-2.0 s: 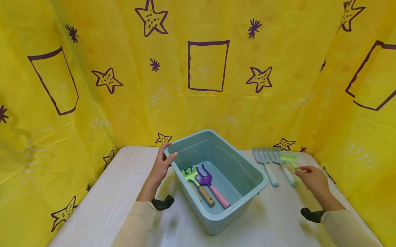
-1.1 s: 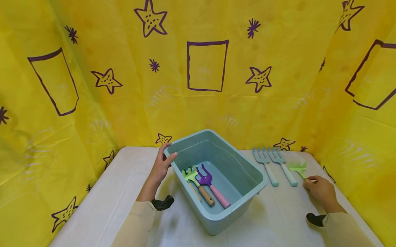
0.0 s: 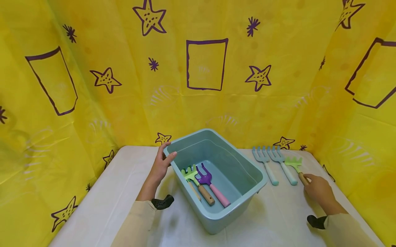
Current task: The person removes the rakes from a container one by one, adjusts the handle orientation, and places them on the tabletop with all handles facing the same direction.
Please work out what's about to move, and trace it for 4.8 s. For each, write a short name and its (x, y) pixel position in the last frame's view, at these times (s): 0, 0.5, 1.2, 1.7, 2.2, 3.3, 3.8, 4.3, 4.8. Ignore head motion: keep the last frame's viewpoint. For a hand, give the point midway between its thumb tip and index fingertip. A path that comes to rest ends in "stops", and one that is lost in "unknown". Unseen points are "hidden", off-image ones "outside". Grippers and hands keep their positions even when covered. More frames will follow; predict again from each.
purple rake with pink handle: (211, 185) (211, 185) (211, 185) (211, 185) (211, 185) (211, 185) (210, 185) (208, 172) (209, 164)
right hand: (305, 181) (298, 165) (262, 132) (227, 128) (203, 140) (201, 180) (201, 184) (204, 175) (207, 168)

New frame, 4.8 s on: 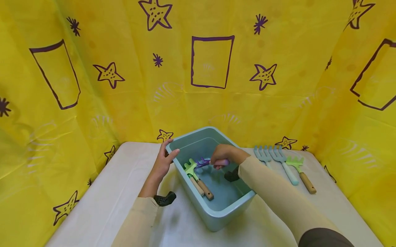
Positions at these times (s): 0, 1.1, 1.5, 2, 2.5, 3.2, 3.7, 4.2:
purple rake with pink handle: (212, 162) (227, 142) (244, 138) (268, 142) (293, 150) (324, 166) (336, 179) hidden
right hand: (210, 166) (225, 145) (241, 141) (262, 144) (286, 150) (317, 169) (330, 182) unknown

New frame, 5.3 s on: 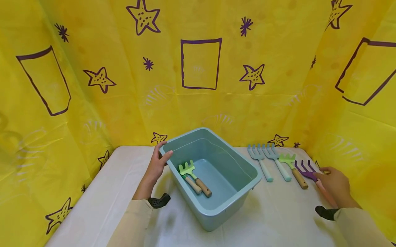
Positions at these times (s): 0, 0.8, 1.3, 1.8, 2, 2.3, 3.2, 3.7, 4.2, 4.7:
light green rake with wooden handle: (196, 179) (196, 179) (196, 179) (196, 179) (196, 179) (196, 179) (196, 179) (195, 179) (198, 173) (198, 169)
right hand: (318, 173) (272, 130) (240, 123) (215, 131) (208, 135) (199, 141) (190, 168) (190, 183) (192, 179) (195, 174)

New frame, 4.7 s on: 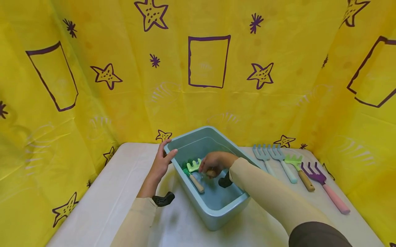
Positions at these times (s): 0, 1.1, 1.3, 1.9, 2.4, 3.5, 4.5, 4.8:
light green rake with wooden handle: (204, 169) (209, 155) (216, 150) (240, 139) (262, 143) (279, 189) (277, 203) (276, 202)
right hand: (199, 173) (211, 157) (217, 153) (241, 142) (263, 148) (280, 194) (280, 211) (278, 210)

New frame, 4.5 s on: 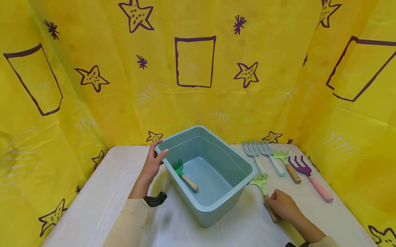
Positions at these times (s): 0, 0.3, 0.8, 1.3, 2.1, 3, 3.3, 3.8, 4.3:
right hand: (269, 204) (267, 203) (270, 184) (256, 145) (198, 133) (181, 156) (180, 167) (179, 179) (181, 179)

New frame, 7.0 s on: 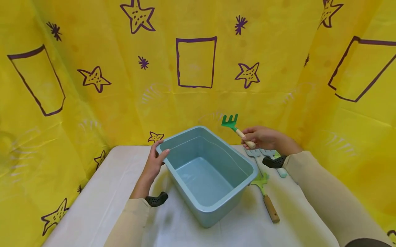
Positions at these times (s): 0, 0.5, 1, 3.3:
dark green rake with pale wooden handle: (238, 132) (256, 140) (270, 152) hidden
right hand: (240, 137) (258, 147) (272, 157) unknown

